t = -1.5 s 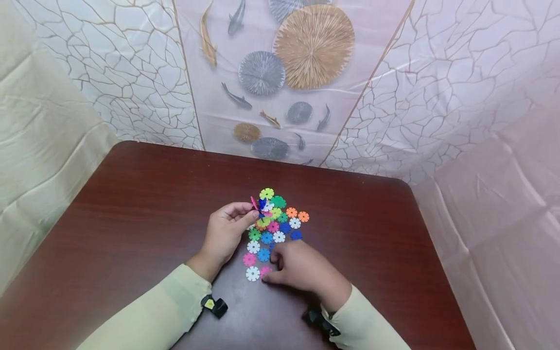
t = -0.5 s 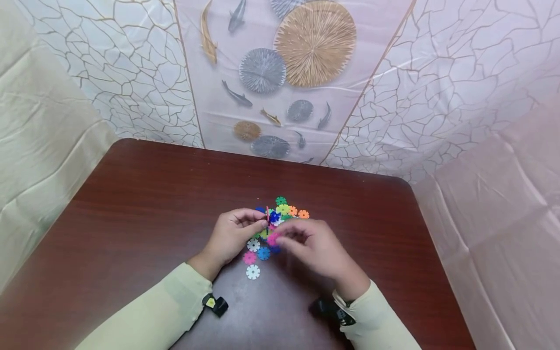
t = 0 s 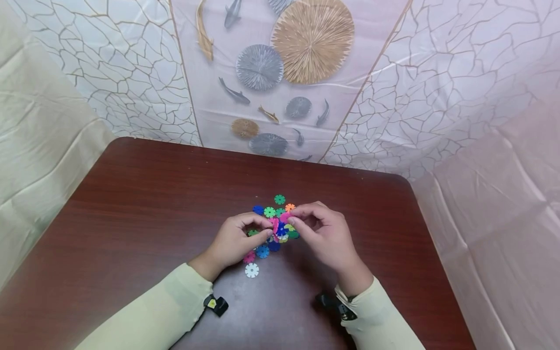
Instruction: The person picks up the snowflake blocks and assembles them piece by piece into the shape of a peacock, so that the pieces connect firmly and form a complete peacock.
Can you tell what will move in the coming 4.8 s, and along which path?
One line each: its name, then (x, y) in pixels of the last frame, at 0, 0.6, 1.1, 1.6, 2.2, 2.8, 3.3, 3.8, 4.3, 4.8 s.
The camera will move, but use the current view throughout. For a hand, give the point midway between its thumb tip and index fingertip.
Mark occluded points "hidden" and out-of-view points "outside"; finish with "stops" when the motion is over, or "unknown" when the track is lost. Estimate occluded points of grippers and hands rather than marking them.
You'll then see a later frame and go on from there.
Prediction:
multicolored snowflake block assembly: (281, 230) (281, 234) (281, 235) (283, 234) (283, 235) (283, 236) (282, 236) (280, 235) (283, 230) (277, 218)
pink snowflake block: (284, 217) (281, 220) (279, 222) (284, 220) (284, 220) (282, 221) (280, 220) (279, 220) (282, 216) (257, 211)
left hand: (279, 229) (281, 231) (281, 231) (283, 231) (283, 231) (283, 231) (282, 229) (282, 228) (282, 229) (273, 220)

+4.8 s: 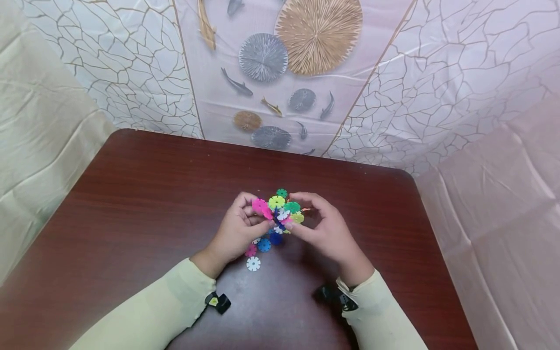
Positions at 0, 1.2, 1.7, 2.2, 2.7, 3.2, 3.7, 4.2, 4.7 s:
multicolored snowflake block assembly: (279, 212) (258, 201) (252, 196) (249, 195) (251, 197) (257, 203) (259, 205) stops
pink snowflake block: (259, 205) (237, 209) (232, 206) (229, 204) (230, 206) (236, 209) (237, 211) stops
white snowflake block: (254, 263) (254, 263) (254, 264) (260, 262) (268, 259) (295, 205) (294, 206) stops
left hand: (275, 214) (267, 202) (260, 197) (258, 197) (260, 199) (265, 204) (265, 206) stops
right hand: (292, 211) (273, 247) (257, 266) (263, 264) (273, 257) (302, 204) (301, 204) (300, 207) (299, 208)

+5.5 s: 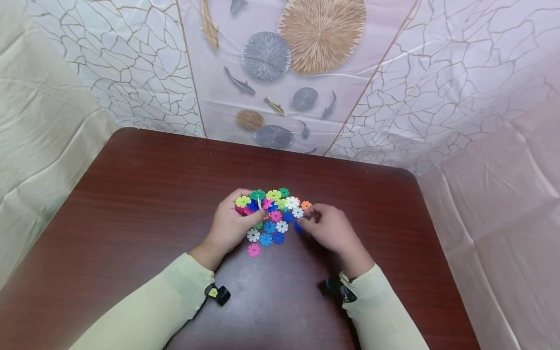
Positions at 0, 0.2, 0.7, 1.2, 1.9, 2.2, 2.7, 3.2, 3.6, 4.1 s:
white snowflake block: (292, 202) (292, 201) (290, 202) (294, 208) (297, 210) (298, 211) (300, 213) (301, 215) (292, 198) (289, 194)
dark blue snowflake block: (298, 227) (300, 225) (307, 200) (298, 203) (296, 204) (295, 204) (298, 207) (297, 209) (287, 193) (284, 188)
right hand: (306, 218) (306, 225) (314, 204) (307, 202) (305, 203) (307, 201) (302, 206) (301, 205) (292, 211) (254, 251)

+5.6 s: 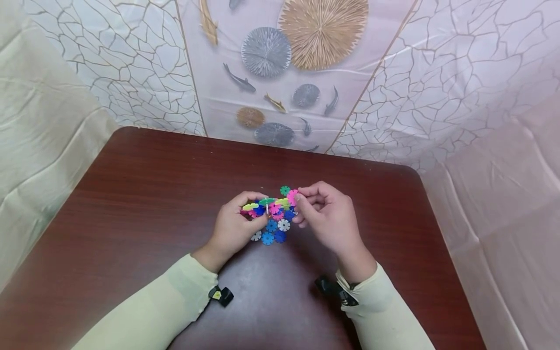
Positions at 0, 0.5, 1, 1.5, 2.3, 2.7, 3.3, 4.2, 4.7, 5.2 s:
pink snowflake block: (293, 197) (292, 200) (292, 199) (285, 188) (287, 190) (293, 196) hidden hidden hidden hidden
orange snowflake block: hidden hidden hidden (307, 204) (312, 207) (308, 191) (293, 197) (294, 199) (294, 203) (294, 204)
right hand: (300, 196) (299, 201) (297, 203) (313, 193) (318, 205) (315, 190) (300, 197) stops

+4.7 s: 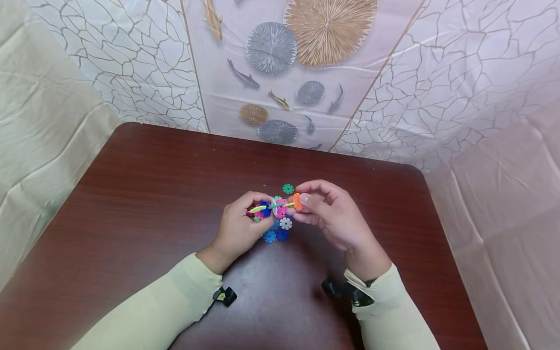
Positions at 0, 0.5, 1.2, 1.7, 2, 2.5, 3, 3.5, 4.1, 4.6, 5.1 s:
pink snowflake block: hidden hidden (249, 203) (251, 203) (253, 204) (255, 205) (259, 210) (265, 214) (255, 202) (253, 190) (255, 179)
pink snowflake block: hidden hidden (306, 205) (306, 209) (305, 211) (304, 211) hidden hidden hidden (298, 205) (294, 214)
white snowflake block: hidden hidden hidden hidden (309, 201) (306, 192) (301, 194) (301, 195) (296, 189) (295, 185) (296, 190)
left hand: (280, 207) (281, 207) (279, 205) (279, 208) (281, 207) (283, 206) (285, 209) (282, 209) (277, 202) (271, 200) (269, 199)
right hand: (303, 194) (303, 195) (313, 205) (312, 211) (315, 201) (313, 192) (309, 193) (308, 197) (315, 186) (308, 195) (309, 201)

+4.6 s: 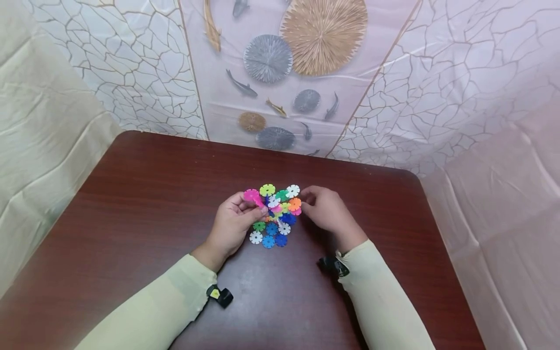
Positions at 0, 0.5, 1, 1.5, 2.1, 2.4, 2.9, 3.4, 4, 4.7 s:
multicolored snowflake block assembly: (274, 204) (274, 207) (276, 212) (277, 214) (278, 215) (279, 216) (278, 217) (267, 200) (267, 200) (272, 205)
pink snowflake block: (251, 195) (254, 185) (264, 186) (264, 187) (267, 188) (268, 189) (270, 189) (249, 177) (250, 177) (255, 181)
pink snowflake block: (296, 210) (292, 219) (285, 233) (286, 235) (286, 237) (286, 239) (284, 240) (278, 217) (279, 217) (284, 221)
orange snowflake block: (295, 204) (293, 211) (288, 225) (289, 227) (290, 229) (291, 231) (289, 233) (281, 207) (282, 207) (286, 213)
white snowflake block: (292, 191) (294, 195) (294, 208) (296, 209) (297, 213) (299, 214) (297, 218) (285, 190) (286, 189) (291, 197)
orange snowflake block: hidden (301, 207) (299, 197) (297, 199) (295, 203) (295, 206) (293, 209) (279, 182) (280, 182) (286, 188)
left hand: (270, 205) (268, 204) (269, 203) (270, 205) (271, 206) (272, 207) (273, 207) (260, 194) (258, 194) (263, 198)
right hand: (306, 200) (307, 207) (308, 195) (306, 199) (303, 203) (304, 205) (301, 209) (305, 207) (298, 220) (302, 220)

